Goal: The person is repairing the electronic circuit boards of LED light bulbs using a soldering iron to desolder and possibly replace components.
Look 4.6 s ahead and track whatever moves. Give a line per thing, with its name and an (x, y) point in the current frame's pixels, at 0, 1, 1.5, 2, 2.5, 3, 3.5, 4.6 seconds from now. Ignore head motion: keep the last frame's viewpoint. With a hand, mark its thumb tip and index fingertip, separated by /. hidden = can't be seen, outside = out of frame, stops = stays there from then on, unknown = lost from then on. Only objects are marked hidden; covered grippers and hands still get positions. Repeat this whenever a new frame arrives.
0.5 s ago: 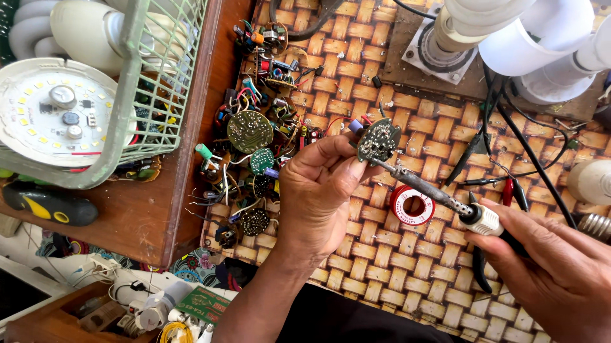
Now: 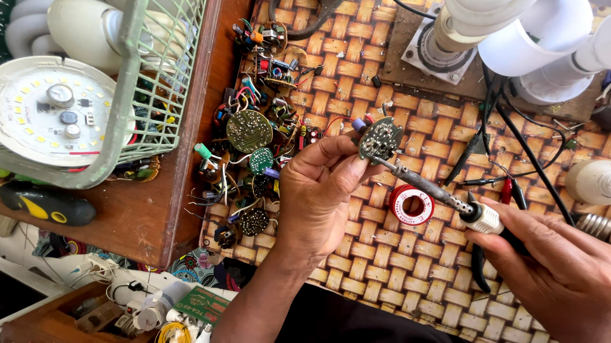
soldering iron with white collar and black handle: (472, 213) (462, 218) stops
left hand: (363, 163)/(357, 152) (362, 164)/(351, 156) (360, 164)/(352, 154) (360, 164)/(356, 152) (360, 165)/(354, 154) (360, 166)/(354, 154) (360, 166)/(350, 159) (361, 167)/(351, 165)
right hand: (477, 230)/(495, 206) (467, 232)/(485, 212) (463, 236)/(482, 211) stops

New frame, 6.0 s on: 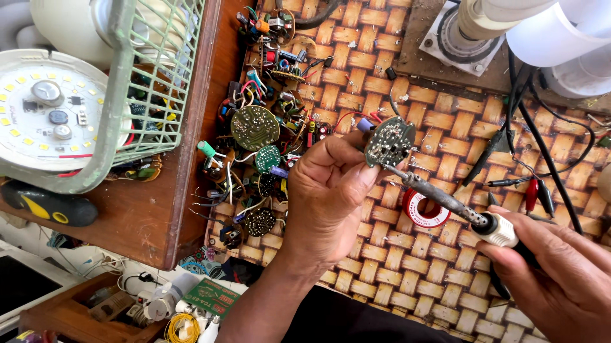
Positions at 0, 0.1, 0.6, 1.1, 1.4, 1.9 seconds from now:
left hand: (373, 171)/(362, 169) (374, 171)/(361, 168) (373, 170)/(366, 155) (374, 168)/(366, 162) (373, 169)/(365, 168) (372, 170)/(357, 164)

